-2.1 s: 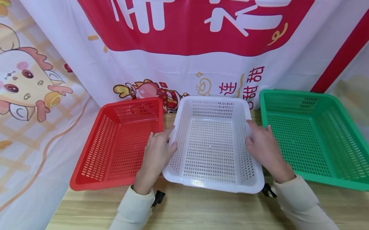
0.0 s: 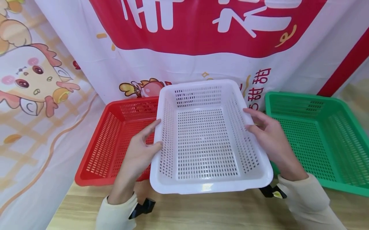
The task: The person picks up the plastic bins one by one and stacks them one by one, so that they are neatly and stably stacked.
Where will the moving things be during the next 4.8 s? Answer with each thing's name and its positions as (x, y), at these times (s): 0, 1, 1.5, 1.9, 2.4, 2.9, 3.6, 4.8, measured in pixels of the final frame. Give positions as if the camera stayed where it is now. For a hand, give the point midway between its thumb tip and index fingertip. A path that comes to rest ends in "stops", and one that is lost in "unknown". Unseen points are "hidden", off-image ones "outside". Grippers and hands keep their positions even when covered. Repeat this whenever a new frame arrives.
white perforated plastic basket: (205, 137) (163, 135) (133, 133) (118, 132) (117, 132) (123, 136) (125, 138) (127, 141)
left hand: (160, 130) (110, 128) (79, 125) (67, 123) (71, 124) (83, 131) (85, 133) (88, 137)
right hand: (241, 114) (204, 108) (177, 109) (162, 111) (156, 115) (157, 121) (157, 124) (158, 128)

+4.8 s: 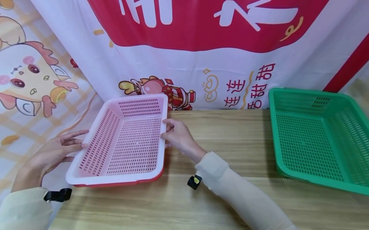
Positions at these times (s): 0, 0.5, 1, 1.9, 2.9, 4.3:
white perforated plastic basket: (127, 141) (127, 141) (127, 141) (137, 140) (175, 138) (191, 137)
red perforated plastic basket: (122, 185) (122, 185) (122, 185) (131, 186) (173, 183) (190, 182)
left hand: (88, 137) (86, 139) (87, 139) (97, 138) (135, 132) (151, 130)
right hand: (158, 128) (158, 128) (159, 130) (167, 128) (207, 127) (224, 126)

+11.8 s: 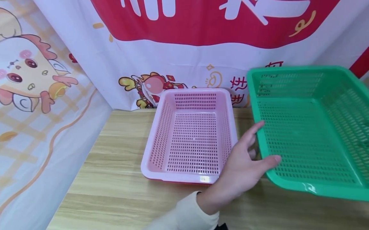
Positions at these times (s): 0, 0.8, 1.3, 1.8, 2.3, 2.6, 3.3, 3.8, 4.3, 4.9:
green perforated plastic basket: (311, 130) (262, 124) (232, 119) (210, 116) (199, 118) (197, 118) (196, 124) (194, 126) (194, 128) (195, 131)
left hand: (269, 138) (209, 132) (179, 128) (156, 123) (145, 124) (144, 126) (147, 130) (146, 132) (147, 135) (149, 137)

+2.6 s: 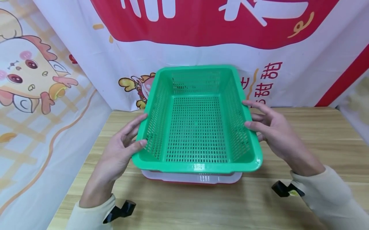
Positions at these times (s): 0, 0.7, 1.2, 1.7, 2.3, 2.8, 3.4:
green perforated plastic basket: (197, 120) (195, 125) (194, 127) (193, 129) (195, 132) (194, 133) hidden
left hand: (145, 127) (147, 131) (147, 133) (147, 136) (149, 138) (149, 139) unknown
right hand: (241, 111) (235, 118) (232, 120) (230, 124) (230, 127) (230, 129) unknown

